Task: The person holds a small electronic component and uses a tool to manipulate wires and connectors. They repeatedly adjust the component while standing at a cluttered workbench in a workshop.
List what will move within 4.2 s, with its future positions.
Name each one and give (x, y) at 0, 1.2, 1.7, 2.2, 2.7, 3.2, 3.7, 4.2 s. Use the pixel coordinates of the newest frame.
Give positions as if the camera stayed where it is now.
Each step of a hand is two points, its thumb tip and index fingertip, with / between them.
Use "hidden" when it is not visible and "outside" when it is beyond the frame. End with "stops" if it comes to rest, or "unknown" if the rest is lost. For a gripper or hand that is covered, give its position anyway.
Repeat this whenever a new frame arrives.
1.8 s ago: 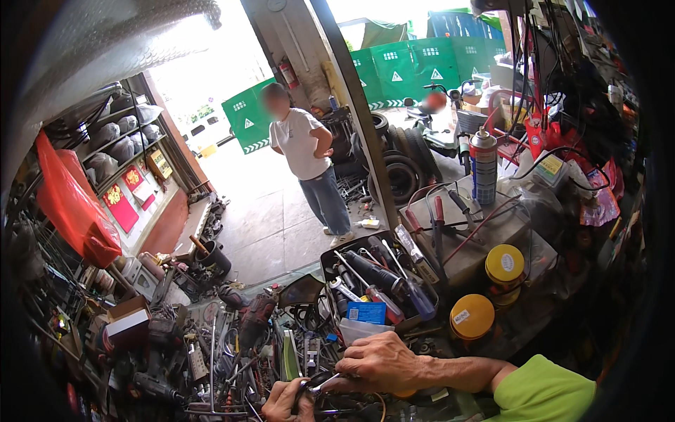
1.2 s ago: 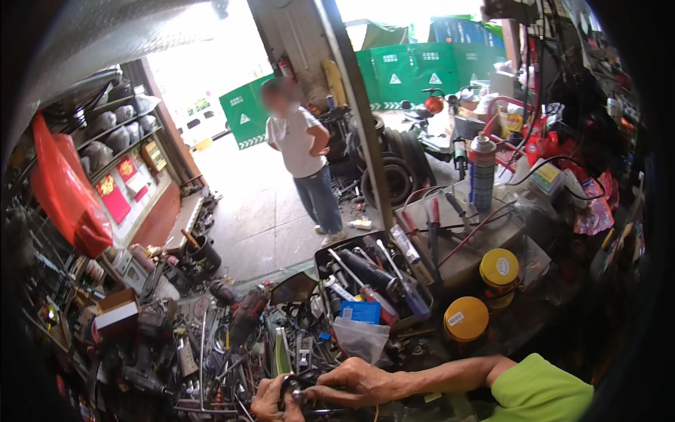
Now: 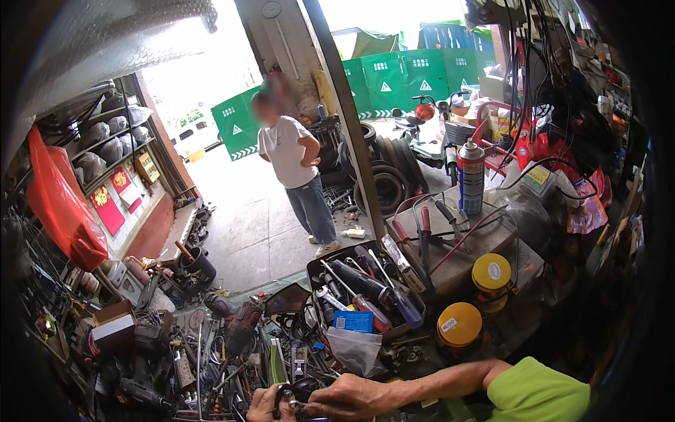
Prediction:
chrome ratchet wrench: (303, 405) (312, 391) (319, 406) (330, 380) (328, 377) (318, 386) (312, 393) (318, 390)
small black component with wires: (285, 395) (295, 388) (293, 394) (309, 392) (311, 389) (304, 388) (297, 385) (299, 392)
left hand: (284, 396)/(285, 383) (295, 397)/(287, 382) (296, 397)/(287, 382) (311, 399)/(302, 385) (313, 395)/(303, 383) (304, 396)/(297, 382) (295, 391)/(289, 379) (295, 399)/(295, 383)
right hand: (315, 406)/(325, 404) (316, 402)/(312, 401) (324, 407)/(316, 404) (326, 392)/(322, 383) (328, 389)/(324, 382) (324, 389)/(322, 378) (316, 396)/(316, 398) (323, 396)/(323, 383)

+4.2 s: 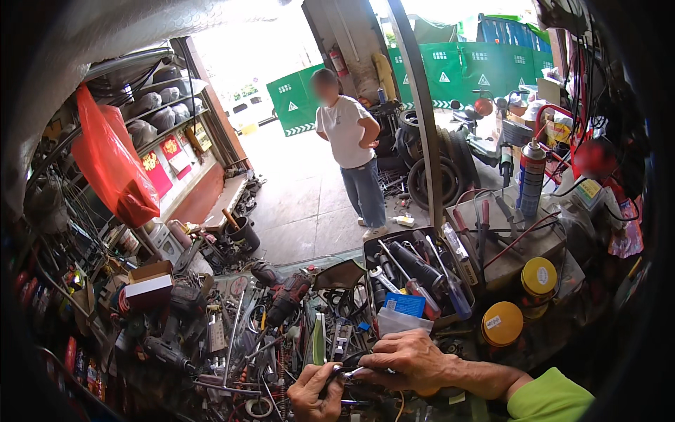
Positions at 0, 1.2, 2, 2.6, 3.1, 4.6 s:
chrome ratchet wrench: (359, 370) (370, 362) (358, 366) (344, 372) (358, 367) (338, 386)
small black component with wires: (339, 370) (346, 371) (336, 370) (332, 366) (336, 370) (326, 382)
left hand: (333, 377)/(337, 361) (346, 373)/(351, 359) (338, 372)/(342, 357) (331, 367)/(334, 354) (337, 371)/(342, 357) (329, 382)/(329, 367)
right hand: (362, 378)/(364, 365) (368, 374)/(375, 356) (358, 375)/(367, 361) (351, 378)/(351, 378) (357, 376)/(371, 365) (349, 389)/(352, 381)

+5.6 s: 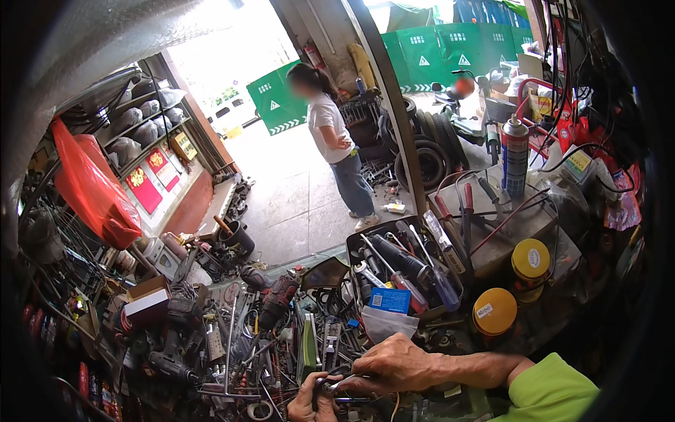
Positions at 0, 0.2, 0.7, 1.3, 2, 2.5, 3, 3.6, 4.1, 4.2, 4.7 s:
chrome ratchet wrench: (349, 378) (352, 376) (329, 389) (348, 381) (351, 379) (350, 380) (333, 389) (335, 394) (335, 387) stops
right hand: (346, 389)/(370, 376) (349, 385)/(370, 375) (338, 389)/(327, 395) (344, 391)/(368, 378) (350, 389)/(369, 376) (347, 389)/(368, 377) (341, 391)/(338, 385) (344, 393)/(342, 392) (345, 388)/(354, 380) stops

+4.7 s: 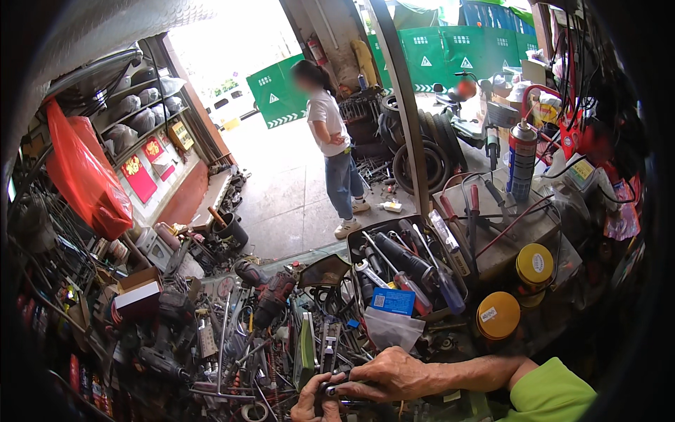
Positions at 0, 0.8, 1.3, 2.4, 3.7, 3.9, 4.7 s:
right hand: (346, 392)/(349, 383) (344, 392)/(362, 385) (344, 396)/(329, 396) (342, 392)/(332, 397) (340, 392)/(345, 420) (338, 394)/(345, 421) (339, 391)/(345, 403)

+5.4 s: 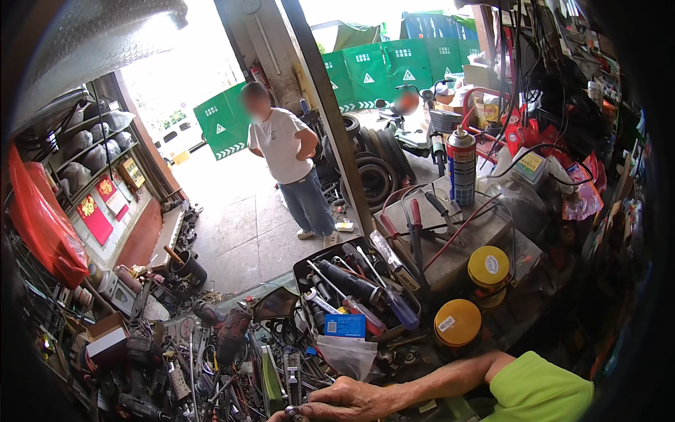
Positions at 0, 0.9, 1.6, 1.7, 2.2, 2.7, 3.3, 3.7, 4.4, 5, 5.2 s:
chrome ratchet wrench: (296, 411) (301, 414) (302, 414) (302, 414) (313, 405) (311, 404) (294, 418) (302, 415) (312, 401) (292, 416) (293, 415)
right hand: (308, 407)/(315, 412) (315, 415)/(324, 412) (314, 413)/(328, 405) (314, 413)/(328, 405) (319, 407)/(338, 396) (315, 406)/(332, 394) (310, 418)/(301, 416) (314, 412)/(328, 403) (313, 405)/(323, 396) (309, 412)/(318, 411) (305, 413)/(303, 421)

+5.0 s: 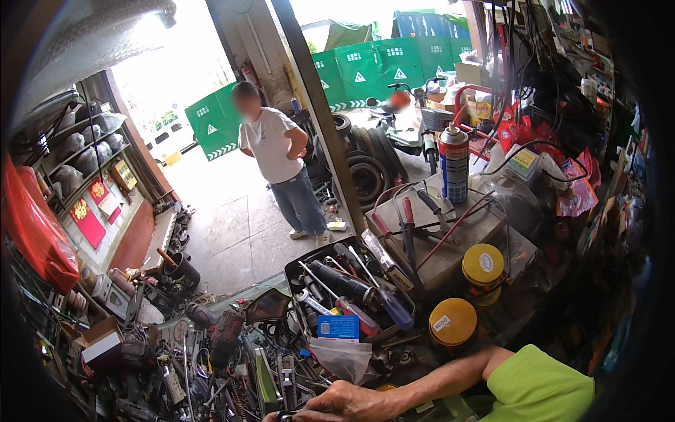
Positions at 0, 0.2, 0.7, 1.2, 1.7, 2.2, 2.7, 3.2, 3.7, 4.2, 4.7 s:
chrome ratchet wrench: (288, 419) (288, 418) (283, 421) (304, 407) (290, 417) (288, 421) (304, 409) (287, 421) (305, 402) (309, 407) (304, 409)
right hand: (304, 415)/(314, 413) (300, 416)/outside outside (312, 410)/(317, 399) (303, 413)/(314, 411) (306, 414)/(306, 412) (308, 412)/(316, 401) (303, 418)/(315, 415) (309, 409)/(314, 393) (317, 413)/(320, 395) (309, 413)/(308, 402)

